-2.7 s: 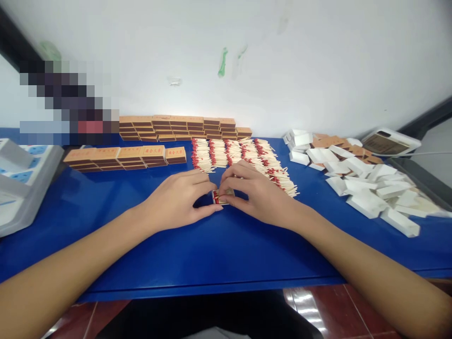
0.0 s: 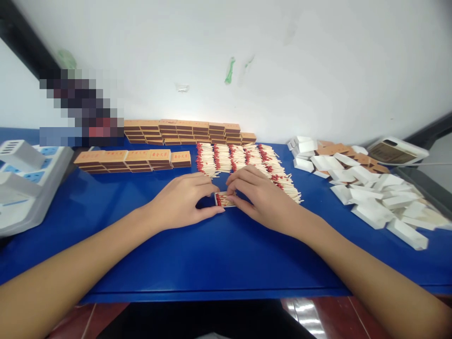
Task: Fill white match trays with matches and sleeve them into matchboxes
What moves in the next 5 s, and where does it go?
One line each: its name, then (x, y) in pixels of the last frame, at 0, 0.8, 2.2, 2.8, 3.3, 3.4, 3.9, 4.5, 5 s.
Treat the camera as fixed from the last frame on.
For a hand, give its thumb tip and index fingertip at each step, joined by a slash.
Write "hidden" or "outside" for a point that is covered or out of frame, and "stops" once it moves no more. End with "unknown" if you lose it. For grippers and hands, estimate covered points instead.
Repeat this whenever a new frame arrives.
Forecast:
right hand: (228, 196)/(230, 200) (236, 195)/(237, 199) (231, 199)/(233, 203) (227, 200)/(232, 202) (251, 171)/(253, 177) (251, 172)/(252, 178) (263, 167)/(262, 173) (268, 167)/(268, 172) (301, 205)/(299, 206)

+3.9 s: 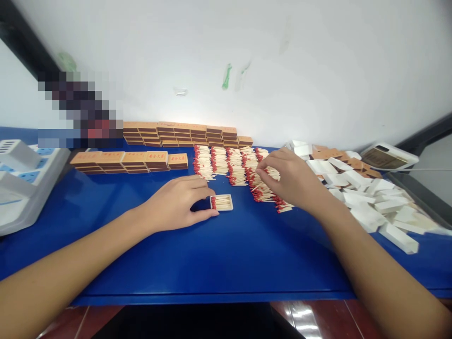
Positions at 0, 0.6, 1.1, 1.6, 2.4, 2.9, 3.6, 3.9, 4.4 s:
right hand: (258, 170)/(257, 176) (263, 170)/(263, 175) (294, 207)/(293, 209) (283, 214)/(289, 215) (291, 214)/(295, 215) (289, 217)/(295, 219) (285, 215)/(290, 217) (283, 219)/(287, 221) (285, 219)/(288, 220)

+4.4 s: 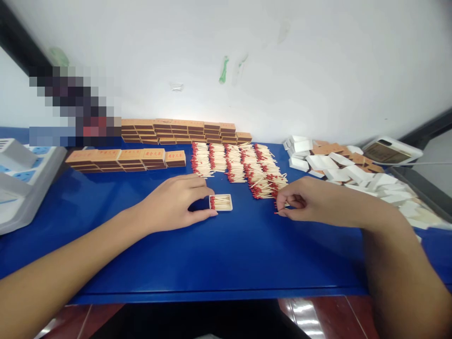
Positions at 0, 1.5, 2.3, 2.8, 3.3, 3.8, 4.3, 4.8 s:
white match tray: (220, 202) (220, 202) (229, 210) stops
small bunch of red-tipped matches: (282, 212) (282, 208) (229, 209) (229, 209) (229, 210) (229, 211) (228, 212) hidden
left hand: (216, 211)/(214, 199) (216, 211)/(214, 198) (227, 220)/(222, 207) stops
right hand: (285, 216)/(288, 217) (293, 212)/(296, 215) (239, 211)/(237, 212) (237, 211)/(234, 213) (240, 211)/(235, 213) (240, 212)/(233, 214) (237, 217)/(234, 220) (240, 212)/(237, 216)

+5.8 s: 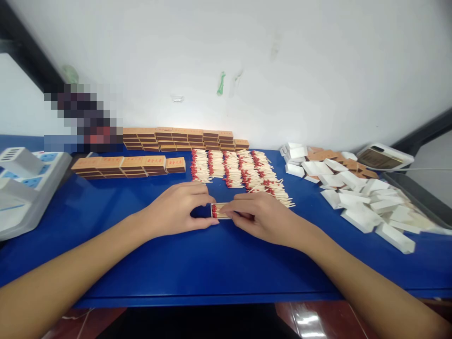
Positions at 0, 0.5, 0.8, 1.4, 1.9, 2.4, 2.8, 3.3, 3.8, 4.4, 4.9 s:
right hand: (232, 212)/(219, 215) (231, 210)/(219, 211) (226, 209)/(223, 210) (228, 208)/(225, 210) (226, 209)/(231, 212) (226, 210)/(223, 212) (229, 211)/(223, 217) (236, 213)/(225, 222) (238, 217)/(226, 221) (238, 214)/(226, 219) (234, 211)/(229, 214)

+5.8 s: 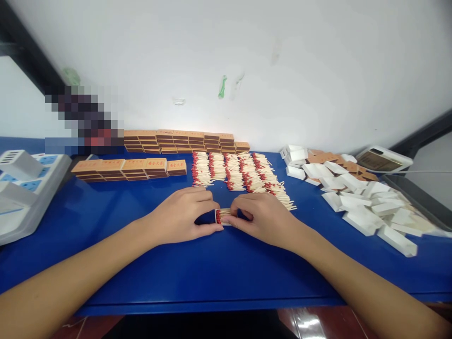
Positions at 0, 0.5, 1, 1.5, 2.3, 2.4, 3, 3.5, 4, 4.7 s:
white match tray: (226, 217) (223, 210) (223, 211) (223, 211) (223, 211) (223, 211) (223, 211) (222, 211) (222, 204) (218, 203)
small bunch of red-tipped matches: hidden hidden hidden (237, 191) (224, 209) (224, 209) hidden hidden hidden hidden
left hand: (223, 226)/(218, 215) (220, 218)/(216, 206) (217, 219)/(215, 207) (218, 219)/(215, 207) (219, 220)/(214, 210) (219, 219)/(213, 209) (218, 220)/(211, 211) (218, 219)/(212, 210) (216, 214)/(214, 202) (212, 211)/(212, 194)
right hand: (225, 217)/(237, 220) (250, 182)/(259, 196) (248, 186)/(247, 187) (238, 191)/(241, 193) (228, 206)/(230, 209) (227, 207)/(229, 210) (224, 204)/(225, 207) (225, 207)/(223, 210) (241, 181)/(244, 189) (246, 138)/(250, 141)

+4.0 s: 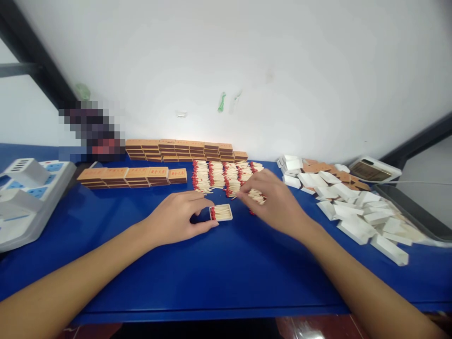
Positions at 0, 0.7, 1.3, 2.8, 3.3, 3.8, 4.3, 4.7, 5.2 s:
white match tray: (221, 213) (217, 211) (217, 211) (226, 194) (224, 192) hidden hidden hidden hidden
orange matchbox sleeve: (241, 154) (242, 153) (214, 199) (205, 194) (210, 192) (213, 191) (213, 192) (181, 166) (176, 171)
left hand: (216, 222)/(214, 210) (212, 220)/(212, 202) (210, 213)/(212, 195) (204, 201)/(204, 196) (208, 197)/(211, 192) (211, 196)/(214, 180) (212, 204)/(210, 188) (178, 172)/(177, 164) (186, 177)/(185, 170)
right hand: (240, 191)/(242, 198) (244, 148)/(248, 150) (218, 196)/(226, 205) (228, 202)/(226, 188) (225, 201)/(223, 186) (214, 211)/(215, 178) (220, 200)/(214, 181) (233, 192)/(226, 178) (249, 174)/(246, 177)

